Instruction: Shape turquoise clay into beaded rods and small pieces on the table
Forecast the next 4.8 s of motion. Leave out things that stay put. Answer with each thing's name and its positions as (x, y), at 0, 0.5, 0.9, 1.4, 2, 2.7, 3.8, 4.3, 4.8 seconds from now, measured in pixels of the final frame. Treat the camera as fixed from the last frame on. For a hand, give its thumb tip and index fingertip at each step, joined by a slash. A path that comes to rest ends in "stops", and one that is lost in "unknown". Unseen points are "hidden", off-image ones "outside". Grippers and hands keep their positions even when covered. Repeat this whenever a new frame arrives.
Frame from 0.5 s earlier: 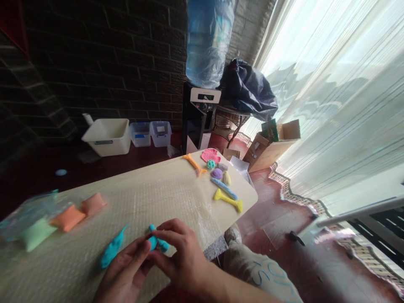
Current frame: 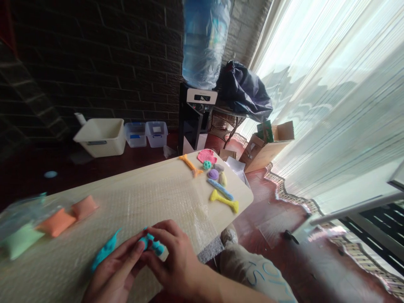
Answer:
left hand: (149, 244)/(147, 235) (151, 246)/(144, 242) (149, 248)/(144, 243) (152, 246)/(151, 233) (145, 245)/(146, 236) (149, 244)/(148, 240) unknown
right hand: (144, 259)/(142, 234) (134, 267)/(133, 247) (136, 264)/(142, 237) (146, 244)/(149, 238) (143, 250)/(146, 244) (146, 252)/(142, 239) (139, 265)/(142, 235) (145, 255)/(141, 238) (145, 250)/(147, 243)

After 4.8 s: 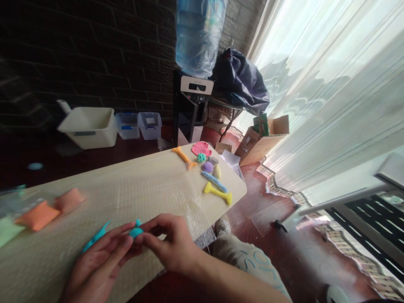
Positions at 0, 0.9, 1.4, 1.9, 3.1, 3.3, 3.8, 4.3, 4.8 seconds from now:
left hand: (138, 237)/(137, 227) (127, 237)/(132, 228) unknown
right hand: (133, 243)/(137, 236) (133, 248)/(128, 236) (134, 244)/(137, 221) (133, 244)/(132, 232) (129, 253)/(126, 235) (130, 246)/(130, 235) (130, 247)/(131, 237) (132, 244)/(139, 233) (135, 243)/(137, 232)

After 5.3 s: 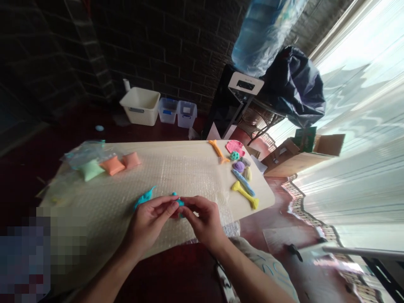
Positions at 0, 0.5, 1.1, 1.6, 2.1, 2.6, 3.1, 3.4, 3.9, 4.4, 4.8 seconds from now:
small turquoise clay ball: (180, 203) (182, 203) (199, 220) (209, 224) (198, 228) (203, 196) hidden hidden hidden (184, 210) (182, 216)
beaded turquoise clay rod: (175, 196) (175, 196) (175, 196) (175, 196) (175, 196) (175, 196) (175, 196) (180, 204) (182, 197) (175, 198) (175, 198)
left hand: (181, 202)/(181, 198) (183, 203)/(181, 200) (197, 225)/(197, 212) (207, 225)/(207, 221) (199, 226)/(198, 212) (173, 205)/(172, 203) (178, 211)/(173, 206) (176, 211)/(172, 205) (168, 208)/(166, 206) (176, 214)/(179, 216) (182, 214)/(185, 207)
right hand: (180, 211)/(179, 201) (183, 209)/(180, 203) (201, 225)/(195, 222) (209, 232)/(204, 217) (191, 241)/(189, 221) (198, 198)/(196, 189) (192, 217)/(194, 213) (182, 217)/(188, 213) (180, 207)/(186, 210) (182, 214)/(183, 202) (180, 221)/(179, 210)

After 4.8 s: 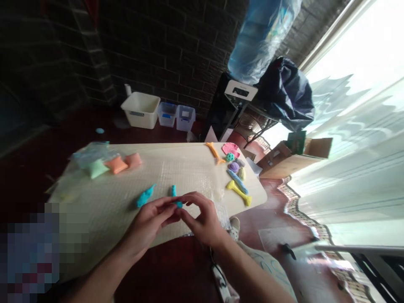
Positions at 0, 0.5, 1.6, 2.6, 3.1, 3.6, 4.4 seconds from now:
small turquoise clay ball: (179, 205) (179, 201) (183, 206) (158, 185) (155, 189) (169, 198) (172, 202)
beaded turquoise clay rod: (174, 192) (174, 192) (174, 192) (174, 192) (174, 193) (185, 178) (178, 186)
left hand: (179, 203)/(181, 198) (182, 204)/(178, 198) (184, 209)/(182, 203) (160, 187)/(157, 182) (154, 191)/(152, 187) (169, 198)/(169, 192) (173, 204)/(174, 196)
right hand: (177, 209)/(177, 199) (174, 212)/(176, 199) (189, 213)/(183, 206) (181, 198)/(185, 194) (174, 203)/(178, 203) (176, 191)/(179, 190) (173, 198)/(175, 197)

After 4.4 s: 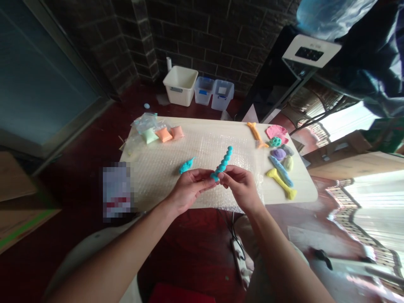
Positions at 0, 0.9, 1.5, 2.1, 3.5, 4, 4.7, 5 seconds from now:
beaded turquoise clay rod: (223, 164) (224, 163) (225, 167) (223, 169) (223, 172) stops
right hand: (219, 174)/(218, 174) (218, 177)/(218, 174) (220, 177)/(217, 176) (227, 171)/(222, 158) (226, 176)/(230, 156) (225, 176)/(226, 160) (225, 176)/(226, 160) (223, 180)/(230, 156)

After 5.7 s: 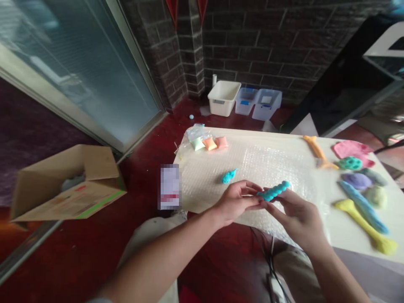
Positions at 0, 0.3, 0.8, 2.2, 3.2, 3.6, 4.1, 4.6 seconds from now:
beaded turquoise clay rod: (275, 192) (276, 192) (279, 193) (279, 190) (273, 197) (270, 196) (265, 198) (263, 198)
left hand: (270, 201)/(263, 193) (270, 199)/(260, 192) (272, 204)/(270, 192) (271, 199)/(270, 194) (270, 207)/(271, 202) (272, 205)/(272, 207) stops
right hand: (265, 204)/(264, 197) (266, 206)/(264, 196) (268, 203)/(268, 198) (293, 195)/(296, 175) (280, 197)/(283, 182) (279, 194)/(280, 184) (279, 193)/(277, 188) (277, 194)/(274, 190)

